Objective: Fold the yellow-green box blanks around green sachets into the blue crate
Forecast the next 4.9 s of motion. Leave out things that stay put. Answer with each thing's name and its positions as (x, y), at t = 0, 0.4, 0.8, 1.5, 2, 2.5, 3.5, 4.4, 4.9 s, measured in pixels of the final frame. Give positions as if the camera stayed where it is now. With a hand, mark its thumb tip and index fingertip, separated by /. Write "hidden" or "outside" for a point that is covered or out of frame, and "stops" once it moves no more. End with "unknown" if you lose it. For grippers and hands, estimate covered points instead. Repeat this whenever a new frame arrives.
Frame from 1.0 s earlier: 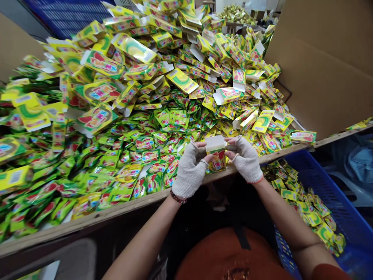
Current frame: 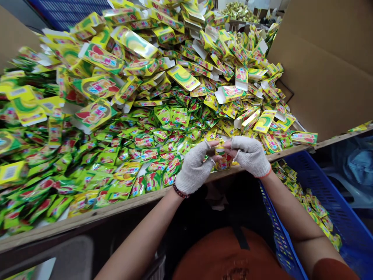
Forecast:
yellow-green watermelon box: (251, 120) (251, 120) (251, 120) (251, 120) (251, 120) (251, 120) (251, 120) (253, 120) (231, 144)
bunch of green and yellow sachets: hidden hidden hidden hidden hidden (214, 146) (217, 149) (263, 147) (246, 141)
left hand: (217, 156)/(218, 143) (219, 155)/(222, 145) (220, 157)/(223, 152) (219, 138)/(214, 138) (196, 134)/(194, 129) (205, 138)/(203, 143) (214, 150)/(212, 156) (245, 128)/(243, 122) (226, 153)/(226, 134)
right hand: (224, 150)/(220, 149) (233, 158)/(224, 158) (233, 156)/(230, 157) (230, 147)/(232, 144) (233, 150)/(235, 145) (219, 151)/(217, 148) (218, 148)/(220, 147) (258, 146)/(261, 140) (246, 143)/(246, 137)

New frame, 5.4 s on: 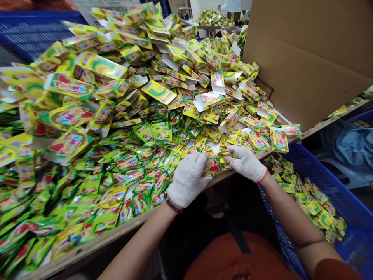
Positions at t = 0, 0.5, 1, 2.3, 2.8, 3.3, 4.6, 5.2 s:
yellow-green watermelon box: (212, 165) (212, 165) (211, 163) (201, 169) (200, 172) (196, 163) (201, 167) (201, 168)
right hand: (223, 157)/(223, 156) (225, 158)/(229, 164) (215, 165)/(217, 171) (205, 160)/(201, 161) (206, 166)/(196, 166) (206, 158)/(201, 160) (205, 165)/(200, 156) (207, 161)/(204, 162)

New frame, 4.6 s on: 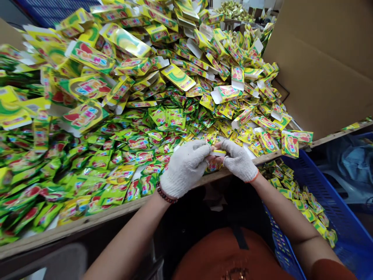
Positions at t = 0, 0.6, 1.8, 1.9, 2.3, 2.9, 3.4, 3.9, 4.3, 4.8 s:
yellow-green watermelon box: (216, 158) (215, 159) (208, 166) (206, 167) (255, 163) hidden hidden hidden hidden hidden
right hand: (217, 157)/(213, 148) (220, 154)/(216, 155) (217, 166)/(207, 166) (217, 170)/(205, 168) (258, 149)/(256, 155) (237, 148)/(235, 146) (237, 152)/(240, 147) (219, 151)/(228, 146) (230, 145)/(234, 141) (226, 157)/(230, 153)

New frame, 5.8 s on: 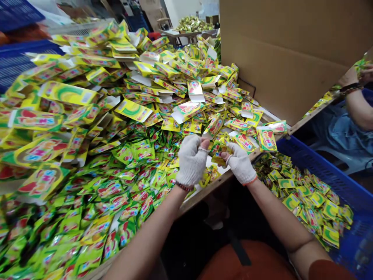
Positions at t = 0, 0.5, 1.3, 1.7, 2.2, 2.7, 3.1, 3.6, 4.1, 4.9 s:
yellow-green watermelon box: (214, 127) (214, 127) (196, 178) (192, 177) (199, 181) (199, 179) (198, 177) (192, 177) (188, 180) (189, 184)
bunch of green and yellow sachets: (219, 149) (222, 145) (211, 172) (213, 175) (210, 177) (207, 178) hidden hidden hidden hidden
left hand: (209, 142)/(209, 144) (211, 148)/(211, 144) (198, 185)/(185, 174) (192, 184)/(181, 175) (195, 187)/(187, 177) (197, 187)/(188, 174) (194, 184)/(184, 169) (195, 183)/(183, 168) (179, 189)/(175, 178) (172, 186)/(177, 184)
right hand: (216, 153)/(217, 147) (225, 147)/(222, 140) (209, 170)/(212, 163) (212, 174)/(211, 169) (208, 174)/(207, 172) (202, 173)/(202, 168) (203, 173)/(208, 174) (192, 185)/(196, 191) (188, 181)/(186, 171) (180, 179)/(182, 180)

